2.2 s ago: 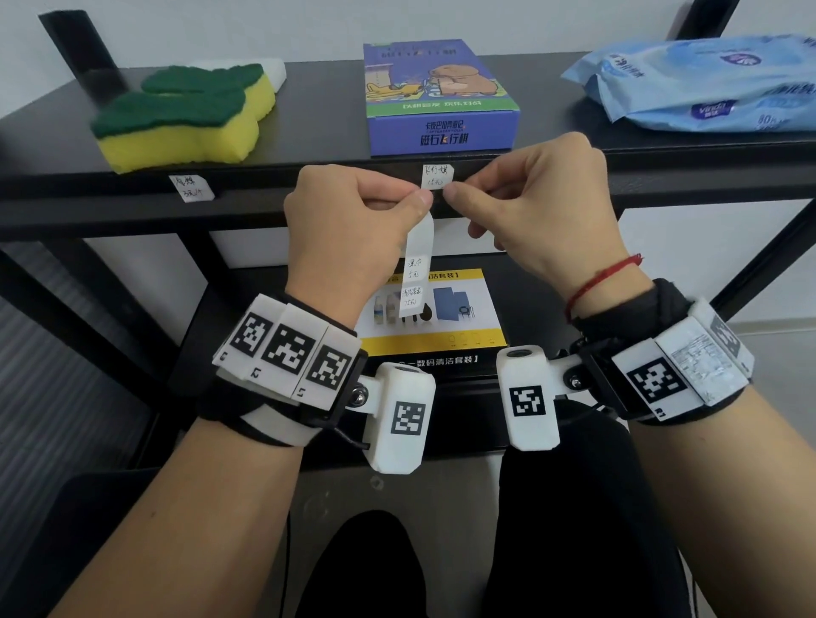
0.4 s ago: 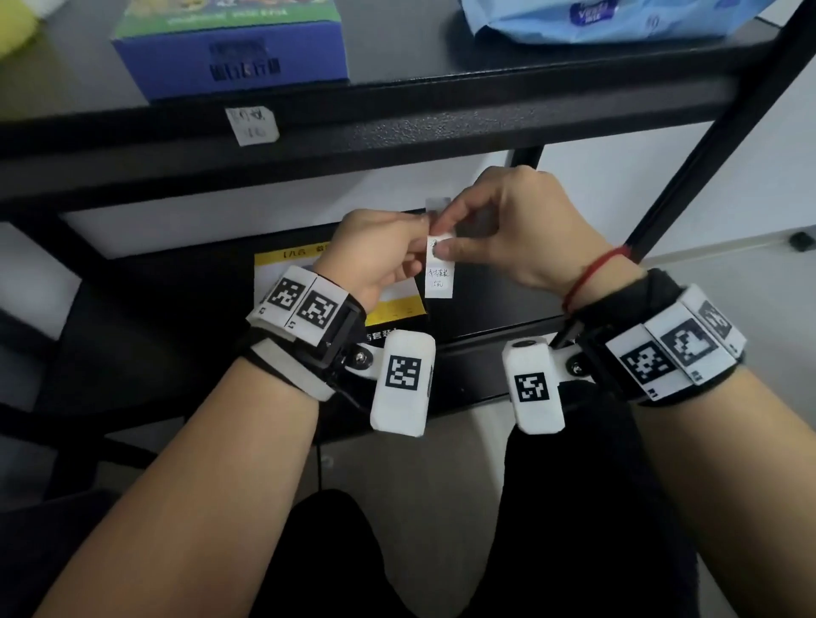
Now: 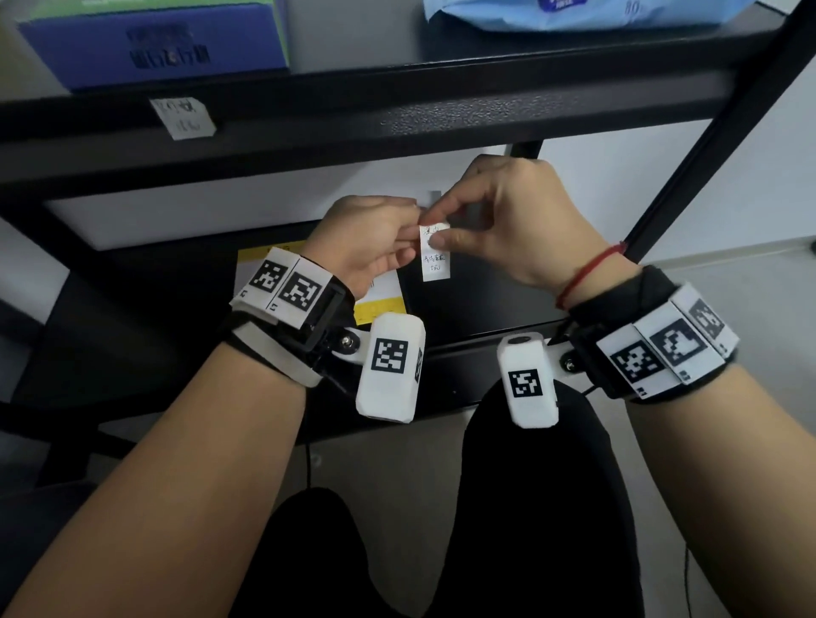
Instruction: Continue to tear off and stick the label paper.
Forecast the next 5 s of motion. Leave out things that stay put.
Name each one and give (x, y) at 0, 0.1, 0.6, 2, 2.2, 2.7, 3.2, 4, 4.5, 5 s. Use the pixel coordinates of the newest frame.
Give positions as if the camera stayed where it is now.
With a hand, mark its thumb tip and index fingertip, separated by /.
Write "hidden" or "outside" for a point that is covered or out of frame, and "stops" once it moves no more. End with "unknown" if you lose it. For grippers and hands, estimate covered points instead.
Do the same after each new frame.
white label backing strip: (435, 242) (440, 246) (452, 266) (538, 234) (556, 206) (556, 199) (547, 199) (547, 203) stops
small white label with short handwriting: (433, 236) (440, 239) (474, 225) (580, 125) (590, 81) (584, 80) stops
small white label with longer handwriting: (436, 264) (441, 267) (450, 303) (522, 286) (544, 262) (543, 258) (535, 260) (532, 263) stops
left hand: (419, 208)/(424, 205) (425, 210)/(430, 203) (457, 238)/(473, 207) (536, 188)/(581, 148) (557, 157)/(599, 100) (551, 151)/(587, 86) (544, 157)/(582, 66) (544, 160)/(594, 64) (541, 161)/(580, 64) (541, 161)/(576, 61)
right hand: (427, 239)/(422, 217) (436, 241)/(433, 224) (480, 215)/(483, 209) (597, 123)/(600, 138) (612, 69)/(610, 91) (613, 57)/(601, 87) (614, 48)/(607, 80) (615, 46)/(607, 76) (616, 49)/(607, 82) (614, 41)/(606, 77)

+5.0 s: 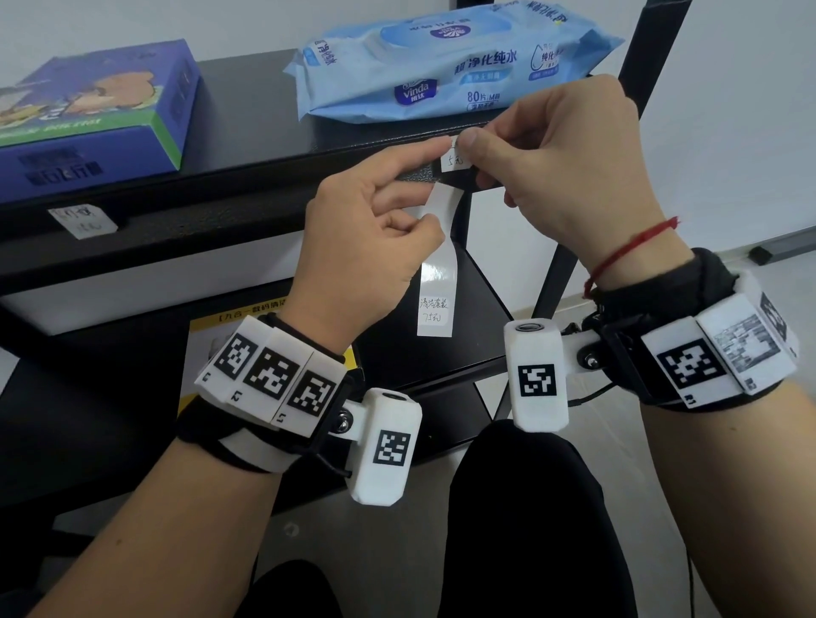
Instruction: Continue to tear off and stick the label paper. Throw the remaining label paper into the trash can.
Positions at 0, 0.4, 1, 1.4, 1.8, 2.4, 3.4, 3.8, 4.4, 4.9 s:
white label backing strip: (439, 259) (439, 259) (437, 260) (433, 261) (414, 349) (325, 315) (303, 332) (267, 333) (146, 405) (264, 487)
small white label with longer handwriting: (435, 311) (436, 312) (433, 314) (430, 315) (401, 388) (327, 359) (284, 347) (263, 353) (208, 392) (280, 425)
left hand: (431, 222)/(442, 140) (432, 221)/(447, 140) (430, 224)/(443, 143) (425, 226)/(444, 145) (419, 307)/(412, 249) (324, 316)/(334, 332) (272, 319)/(273, 312) (261, 324)/(258, 309) (161, 400)/(156, 404) (274, 457)/(268, 453)
right hand: (466, 123)/(468, 151) (478, 115)/(496, 154) (467, 118)/(493, 162) (482, 119)/(504, 162) (452, 228)/(480, 260) (322, 338)/(344, 354) (277, 344)/(269, 327) (263, 343)/(262, 337) (212, 389)/(211, 383) (280, 428)/(279, 410)

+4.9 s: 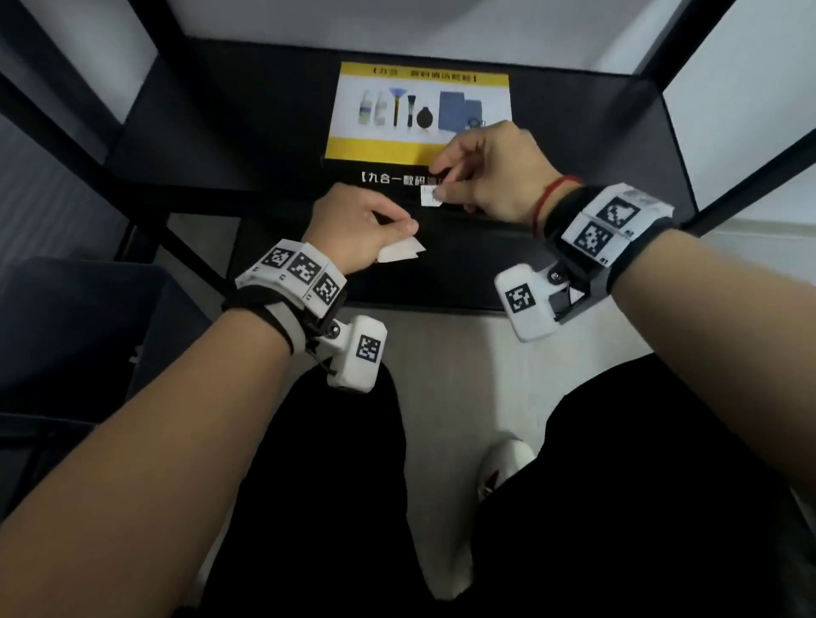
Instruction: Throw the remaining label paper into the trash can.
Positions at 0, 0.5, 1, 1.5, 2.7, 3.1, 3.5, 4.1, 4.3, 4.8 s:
white label backing strip: (400, 248) (391, 251) (401, 248) (398, 243) (400, 237) (400, 236) (398, 236) (392, 236) (390, 237) (242, 256)
small white label with longer handwriting: (431, 195) (409, 225) (411, 217) (405, 217) stops
left hand: (421, 222)/(411, 219) (395, 222)/(394, 219) (403, 218)/(403, 219) (396, 211)/(396, 218) (397, 203)/(398, 213) (398, 202)/(399, 215) (396, 203)/(396, 215) (394, 205)/(392, 217) (390, 206)/(389, 217) (238, 237)/(237, 219)
right hand: (435, 195)/(436, 178) (414, 223)/(427, 209) (412, 218)/(427, 207) (409, 214)/(424, 209) (411, 210)/(421, 210) (411, 208)/(421, 207) (424, 210)/(429, 208) (405, 208)/(424, 208) (414, 212)/(424, 211) (235, 246)/(247, 244)

